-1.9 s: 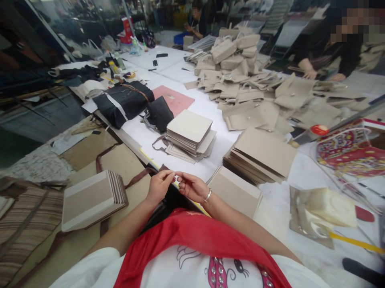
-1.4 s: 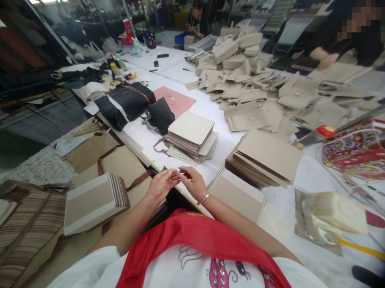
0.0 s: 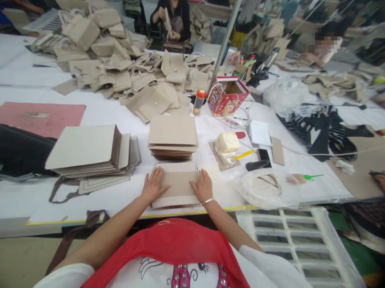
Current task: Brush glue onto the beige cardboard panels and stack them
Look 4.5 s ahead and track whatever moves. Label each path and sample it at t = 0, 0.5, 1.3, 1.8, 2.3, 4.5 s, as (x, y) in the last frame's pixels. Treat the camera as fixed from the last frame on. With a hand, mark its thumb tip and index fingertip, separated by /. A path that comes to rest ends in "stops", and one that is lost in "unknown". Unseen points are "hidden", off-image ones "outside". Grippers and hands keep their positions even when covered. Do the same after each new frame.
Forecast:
stack of beige panels with pale edge strips: (177, 183) (174, 182) (161, 190) (156, 192) (85, 262) hidden
left hand: (168, 185)/(162, 171) (161, 175)/(160, 179) (144, 206)/(137, 178) (145, 217)/(136, 186) outside/(52, 274) unknown
right hand: (190, 182)/(197, 172) (189, 180)/(187, 185) unknown

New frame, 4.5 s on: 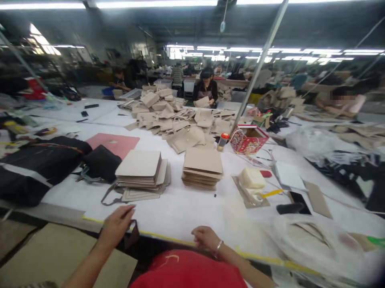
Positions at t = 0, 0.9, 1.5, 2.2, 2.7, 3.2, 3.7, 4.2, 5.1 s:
bunch of white strips: hidden hidden hidden (279, 217) (241, 220) (233, 221) (234, 214) (235, 214) (239, 215)
right hand: (189, 232)/(189, 234) (268, 229)/(266, 225) (314, 240)/(318, 243) (282, 211)/(277, 215) (245, 212)/(248, 221) (239, 211)/(242, 220) (241, 209)/(242, 218) (247, 211)/(248, 213) (248, 210)/(252, 219)

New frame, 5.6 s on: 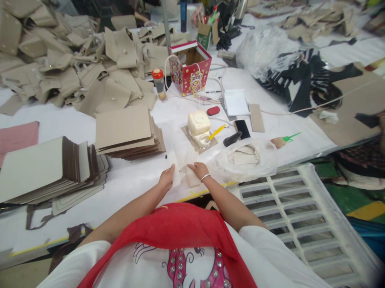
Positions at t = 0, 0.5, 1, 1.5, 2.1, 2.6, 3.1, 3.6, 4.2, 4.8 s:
bunch of white strips: (181, 171) (180, 170) (180, 170) (177, 175) (186, 171) (189, 165) (199, 163) (190, 165) (190, 165) hidden
bunch of white strips: hidden hidden hidden hidden hidden hidden hidden (245, 156) (202, 169) (180, 169)
left hand: (175, 164)/(178, 169) (176, 169)/(176, 172) (173, 170)/(175, 172) (181, 169)/(182, 172) (181, 167)/(183, 169) (186, 162)/(180, 163) (183, 163)/(181, 166) (178, 169)/(176, 166) (206, 171)/(203, 164) (185, 170)/(184, 168)
right hand: (188, 164)/(195, 171) (188, 164)/(191, 169) (193, 164)/(191, 160) (181, 167)/(183, 168) (188, 160)/(189, 165) (188, 156)/(193, 163) (204, 157)/(206, 157) (253, 159)/(248, 159) (201, 160)/(204, 165) (180, 162)/(190, 167)

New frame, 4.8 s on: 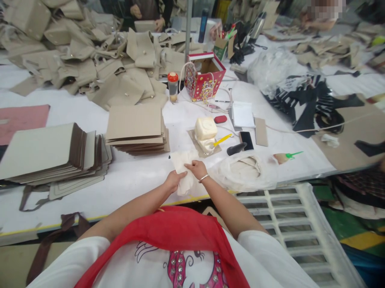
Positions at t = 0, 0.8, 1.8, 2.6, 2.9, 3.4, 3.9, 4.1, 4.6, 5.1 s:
bunch of white strips: (183, 170) (182, 171) (175, 171) (169, 169) (169, 165) (165, 159) (176, 167) (179, 169) (171, 167) (160, 176)
left hand: (188, 172)/(187, 170) (182, 169)/(181, 165) (178, 170)/(179, 166) (170, 165)/(176, 164) (169, 161)/(174, 160) (167, 154)/(168, 154) (179, 166)/(180, 163) (182, 167)/(181, 164) (170, 164)/(170, 160) (164, 173)/(164, 170)
right hand: (185, 164)/(193, 169) (187, 160)/(196, 167) (180, 159)/(181, 169) (172, 172)/(178, 178) (177, 170)/(187, 174) (191, 168)/(195, 173) (185, 162)/(187, 169) (178, 163)/(187, 169) (182, 161)/(193, 165) (186, 162)/(191, 167)

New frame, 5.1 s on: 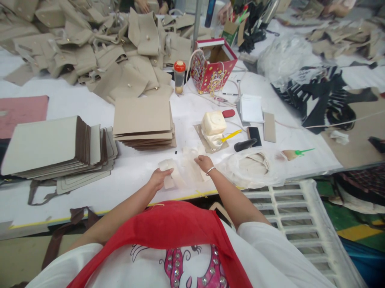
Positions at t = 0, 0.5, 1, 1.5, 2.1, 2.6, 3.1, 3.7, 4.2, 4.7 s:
bunch of white strips: (169, 173) (174, 171) (180, 164) (178, 167) (181, 166) (181, 164) (184, 166) (181, 167) (182, 169) (175, 161)
left hand: (174, 170)/(173, 166) (178, 167)/(177, 165) (183, 160)/(185, 157) (182, 163)/(180, 160) (186, 163)/(184, 159) (183, 158)/(181, 158) (188, 161)/(186, 160) (176, 155)/(175, 158) (188, 165)/(190, 164) (178, 157)/(178, 156)
right hand: (195, 158)/(200, 163) (195, 153)/(196, 161) (187, 159)/(192, 166) (187, 157)/(190, 160) (186, 165)/(189, 170) (189, 162)/(192, 167) (187, 162)/(192, 168) (192, 161)/(193, 166) (185, 169)/(190, 174) (196, 162)/(200, 160)

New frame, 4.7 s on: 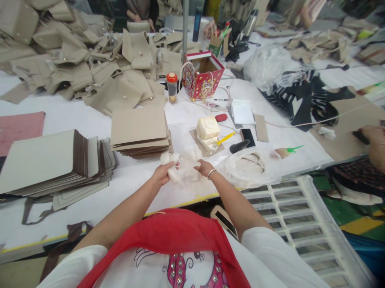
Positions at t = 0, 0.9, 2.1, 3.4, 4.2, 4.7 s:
bunch of white strips: (173, 166) (174, 171) (180, 170) (173, 166) (187, 164) (188, 168)
left hand: (175, 162)/(176, 161) (177, 163)/(180, 163) (187, 164)/(185, 166) (180, 164)/(178, 164) (186, 165)/(184, 165) (186, 157)/(188, 160)
right hand: (193, 167)/(197, 164) (178, 168)/(180, 172) (183, 158)/(188, 168) (179, 167)/(182, 171) (197, 170)/(196, 168) (209, 171)/(209, 173)

